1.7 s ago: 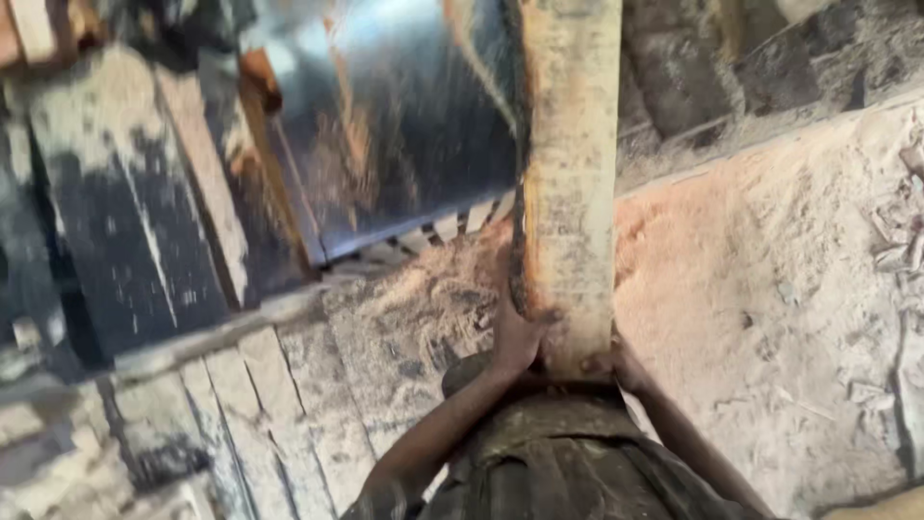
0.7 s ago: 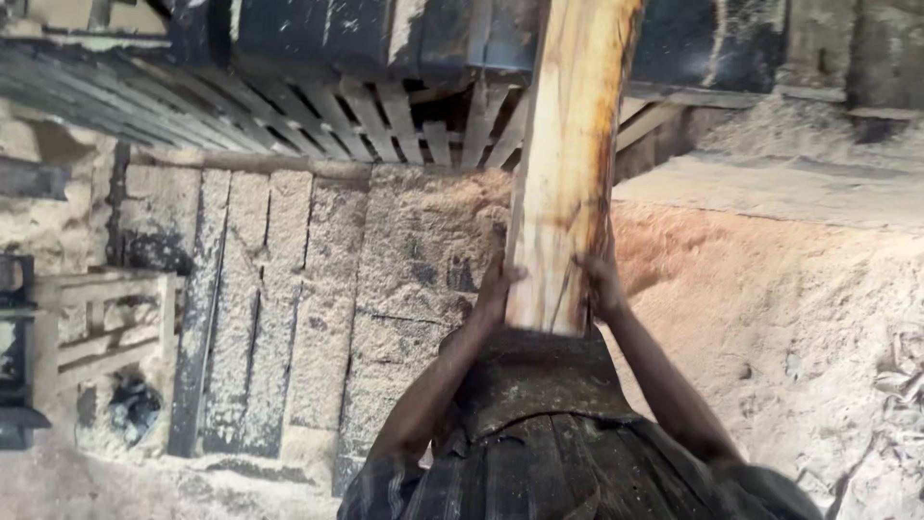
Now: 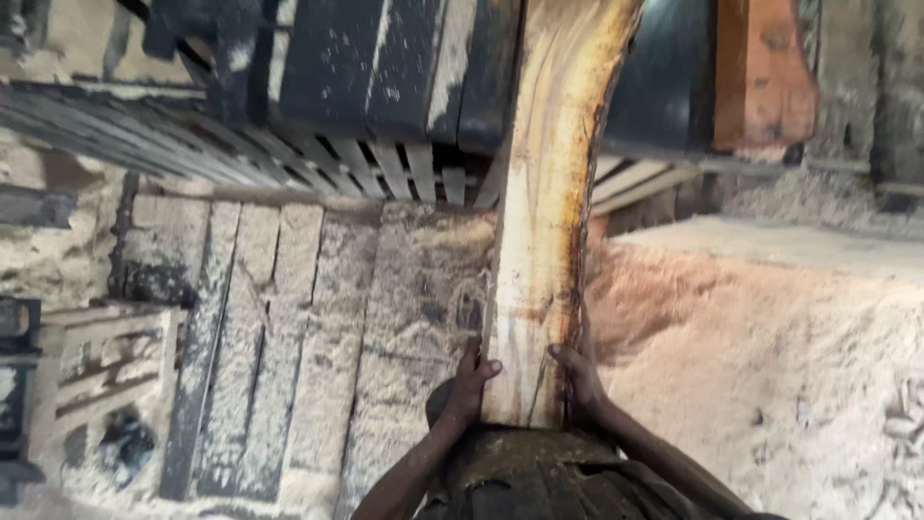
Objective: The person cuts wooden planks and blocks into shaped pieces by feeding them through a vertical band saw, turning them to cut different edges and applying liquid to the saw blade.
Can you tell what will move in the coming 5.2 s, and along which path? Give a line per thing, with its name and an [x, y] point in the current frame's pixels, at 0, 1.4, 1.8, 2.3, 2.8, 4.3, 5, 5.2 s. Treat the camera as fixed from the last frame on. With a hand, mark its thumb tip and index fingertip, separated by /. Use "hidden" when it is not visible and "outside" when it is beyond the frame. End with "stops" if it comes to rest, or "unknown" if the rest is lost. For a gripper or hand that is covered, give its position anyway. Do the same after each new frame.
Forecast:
pale yellow curved wooden slab with bark edge: [553, 195] [558, 112] [546, 86] [542, 43] [554, 56] [517, 17] outside outside
left hand: [497, 365]/[491, 334] [538, 159]/[503, 109] [529, 126]/[492, 80] [522, 136]/[484, 81] [509, 302]/[486, 213] [506, 198]/[476, 134] [499, 144]/[496, 66] [501, 91]/[503, 29]
right hand: [551, 354]/[564, 315] [560, 247]/[580, 209] [555, 218]/[580, 183] [543, 197]/[582, 164] [536, 238]/[592, 185] [544, 158]/[573, 126] [577, 99]/[597, 76] [579, 43]/[595, 19]

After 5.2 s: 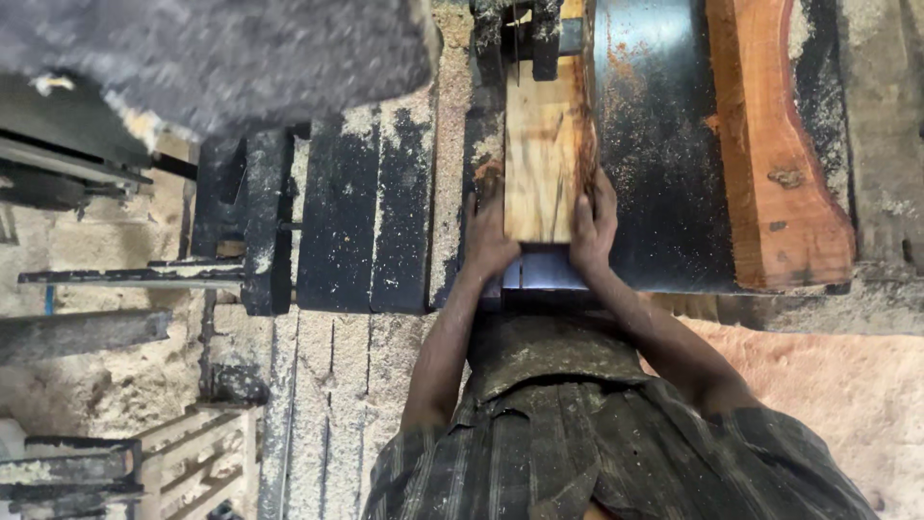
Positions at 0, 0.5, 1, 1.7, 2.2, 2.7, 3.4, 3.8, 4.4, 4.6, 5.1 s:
pale yellow curved wooden slab with bark edge: [547, 94] [538, 98] hidden hidden [705, 132] [705, 132] [705, 132] [705, 132] [705, 132] [701, 117] [602, 296]
reddish-orange wavy-edged wooden slab: [765, 137] [765, 137] [596, 292] [489, 281] [480, 214] [459, 221] [476, 161] [492, 176] [513, 116] [521, 172] [521, 172]
left hand: [516, 237]/[512, 185] [508, 186]/[479, 152] [584, 381]/[585, 352] [520, 425]/[525, 394] [522, 365]/[527, 338] [510, 349]/[494, 312] [515, 342]/[496, 307] [519, 298]/[497, 266] [514, 202]/[500, 175] [514, 245]/[496, 216] [576, 399]/[553, 361]
right hand: [580, 199]/[595, 171] [680, 142]/[761, 90] [580, 319]/[633, 290] [516, 368]/[548, 307] [518, 309]/[558, 250] [519, 287]/[554, 241] [550, 295]/[566, 264] [554, 244]/[565, 217] [558, 157]/[588, 113] [652, 140]/[730, 75] [588, 339]/[629, 286]

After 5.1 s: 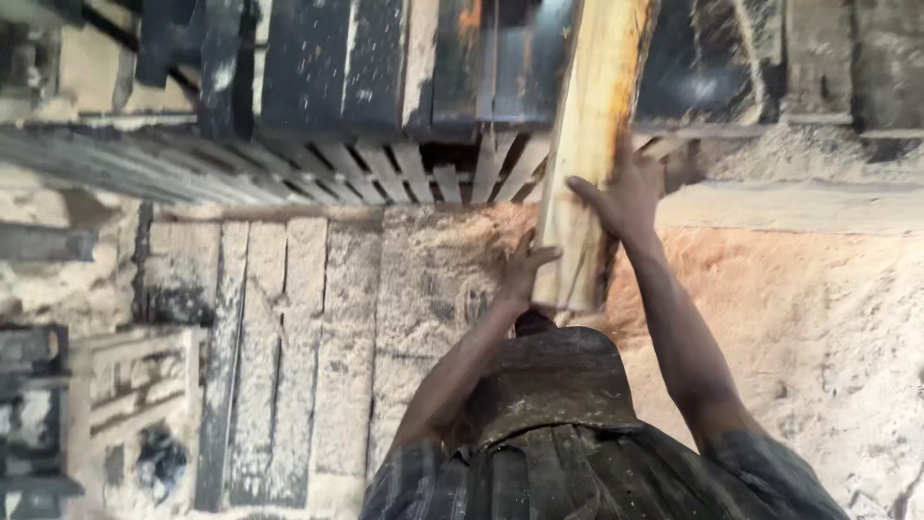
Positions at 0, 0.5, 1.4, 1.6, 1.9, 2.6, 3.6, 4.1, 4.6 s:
pale yellow curved wooden slab with bark edge: [595, 123] [529, 194] [515, 101] [510, 87] [511, 60] outside outside outside outside
left hand: [557, 255]/[531, 234] [500, 364]/[492, 317] [510, 283]/[476, 224] [509, 218]/[473, 164] [510, 164]/[476, 119] [504, 94]/[468, 51] [478, 219]/[473, 190] [482, 159]/[473, 128] [477, 98]/[473, 73]
right hand: [573, 186]/[616, 131] [530, 280]/[561, 226] [522, 210]/[559, 170] [520, 201]/[556, 164] [523, 172]/[559, 139] [526, 101]/[556, 80] [517, 199]/[523, 172] [529, 137]/[551, 107] [535, 61]/[552, 35]

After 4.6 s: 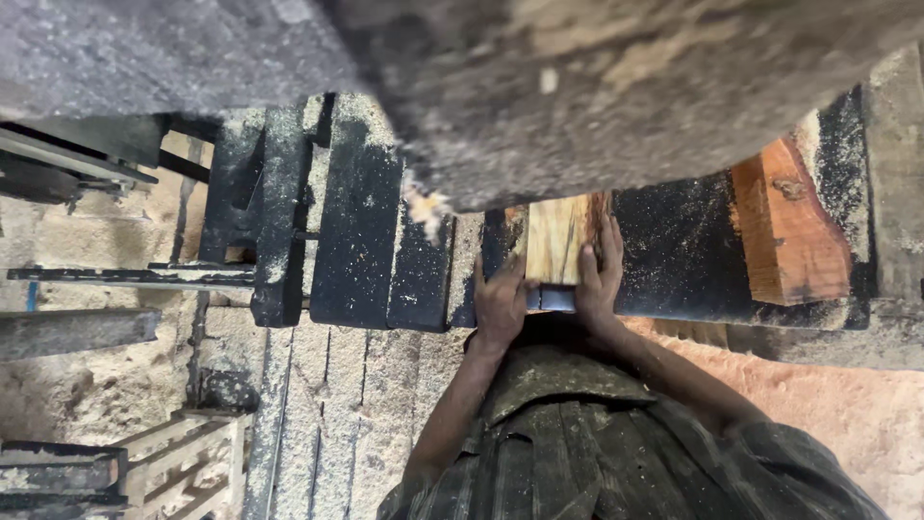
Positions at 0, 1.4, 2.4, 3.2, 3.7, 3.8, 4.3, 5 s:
pale yellow curved wooden slab with bark edge: [563, 231] hidden [732, 178] [732, 178] [732, 178] [732, 178] [732, 178] [728, 161]
reddish-orange wavy-edged wooden slab: [784, 209] [565, 351] [536, 237] [527, 222] [538, 212] [536, 213] [546, 157] [706, 134]
left hand: [527, 279]/[523, 252] [556, 494]/[546, 448] [533, 400]/[531, 357] [526, 384]/[498, 345] [521, 354]/[506, 325] [525, 344]/[506, 315] [532, 295]/[512, 256] [535, 210]/[516, 173]
right hand: [587, 249]/[605, 217] [535, 452]/[584, 378] [512, 328]/[560, 263] [531, 362]/[560, 314] [552, 325]/[561, 292] [554, 314]/[564, 280] [562, 253]/[571, 225] [686, 168]/[788, 115]

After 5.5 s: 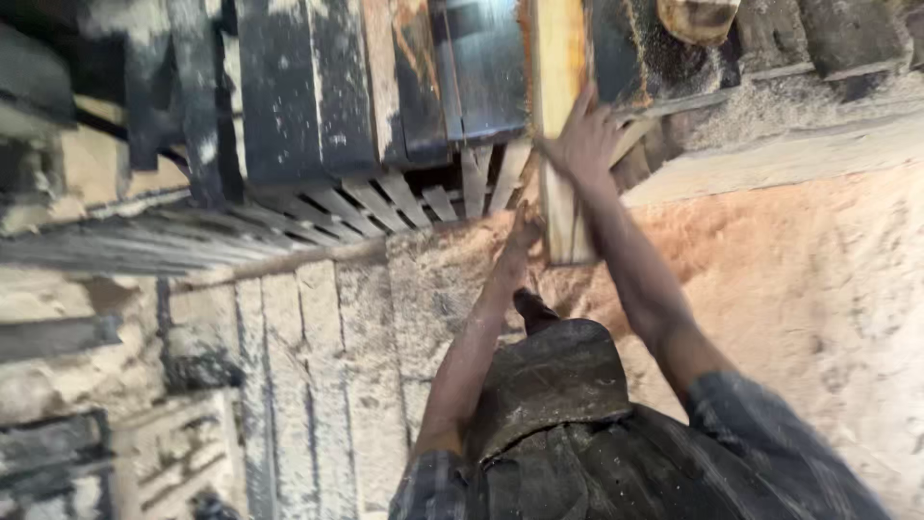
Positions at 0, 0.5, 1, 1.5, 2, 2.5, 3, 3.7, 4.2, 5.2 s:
pale yellow curved wooden slab with bark edge: [563, 94] [496, 218] [448, 131] [442, 84] [434, 48] [428, 4] outside outside outside outside
left hand: [540, 240]/[532, 206] [514, 400]/[492, 346] [481, 335]/[469, 290] [485, 288]/[456, 247] [488, 247]/[455, 201] [484, 214]/[444, 167] [462, 170]/[427, 136] [453, 213]/[440, 190] [444, 146]/[430, 126] [446, 71]/[420, 40]
right hand: [528, 131]/[600, 69] [508, 309]/[542, 250] [472, 237]/[506, 184] [472, 204]/[513, 155] [471, 168]/[506, 125] [467, 131]/[502, 93] [461, 115]/[488, 73] [481, 180]/[497, 140] [482, 114]/[488, 84] outside

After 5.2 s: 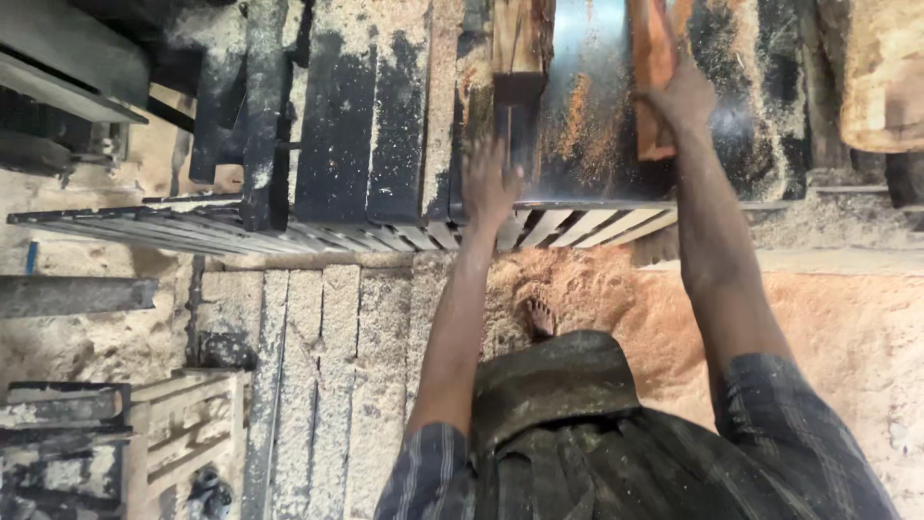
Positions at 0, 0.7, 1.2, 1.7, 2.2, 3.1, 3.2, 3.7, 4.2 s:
pale yellow curved wooden slab with bark edge: [521, 43] [521, 43] [521, 43] [521, 43] [521, 43] [521, 43] [521, 43] [710, 70] [564, 259]
reddish-orange wavy-edged wooden slab: [655, 72] [517, 279] [505, 203] [505, 159] [514, 160] [518, 82] [511, 81] [549, 30] hidden
left hand: [519, 165]/[498, 135] [537, 427]/[537, 394] [505, 362]/[507, 332] [499, 304]/[508, 281] [507, 322]/[490, 298] [515, 154]/[504, 136] [510, 151]/[499, 131] [545, 266]/[515, 226] [560, 404]/[528, 360]
right hand: [634, 95]/[679, 57] [494, 359]/[533, 290] [486, 288]/[516, 228] [481, 221]/[515, 175] [509, 293]/[537, 251] [514, 118]/[547, 91] [514, 122]/[541, 88] [693, 92]/[763, 34] [551, 348]/[593, 313]

